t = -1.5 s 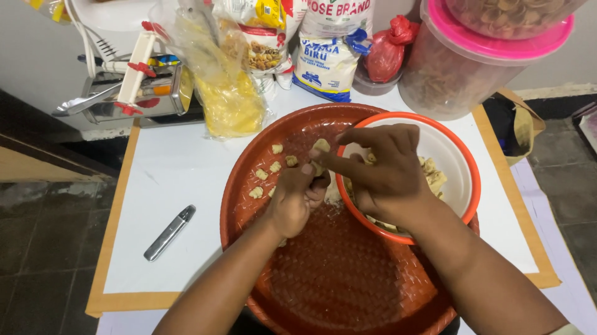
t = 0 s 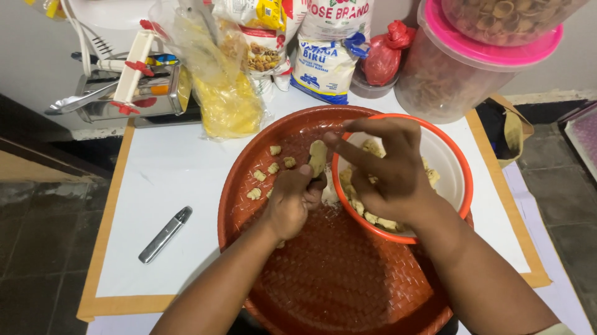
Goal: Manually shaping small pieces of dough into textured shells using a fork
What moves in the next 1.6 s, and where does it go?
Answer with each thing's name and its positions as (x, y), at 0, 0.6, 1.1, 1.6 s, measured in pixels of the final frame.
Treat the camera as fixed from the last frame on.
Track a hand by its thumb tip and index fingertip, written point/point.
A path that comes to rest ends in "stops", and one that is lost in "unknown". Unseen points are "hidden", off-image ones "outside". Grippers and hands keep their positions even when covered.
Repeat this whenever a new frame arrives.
metal fork: (312, 179) (310, 180) (311, 176) (301, 171)
small pale dough piece: (318, 156) (316, 161) (314, 152) (300, 148)
left hand: (310, 166)/(303, 196) (307, 166)/(304, 193) (305, 168)/(336, 165) (290, 160)/(322, 173)
right hand: (368, 160)/(329, 140) (357, 158)/(320, 152) (323, 183)/(324, 149) (318, 178)/(311, 164)

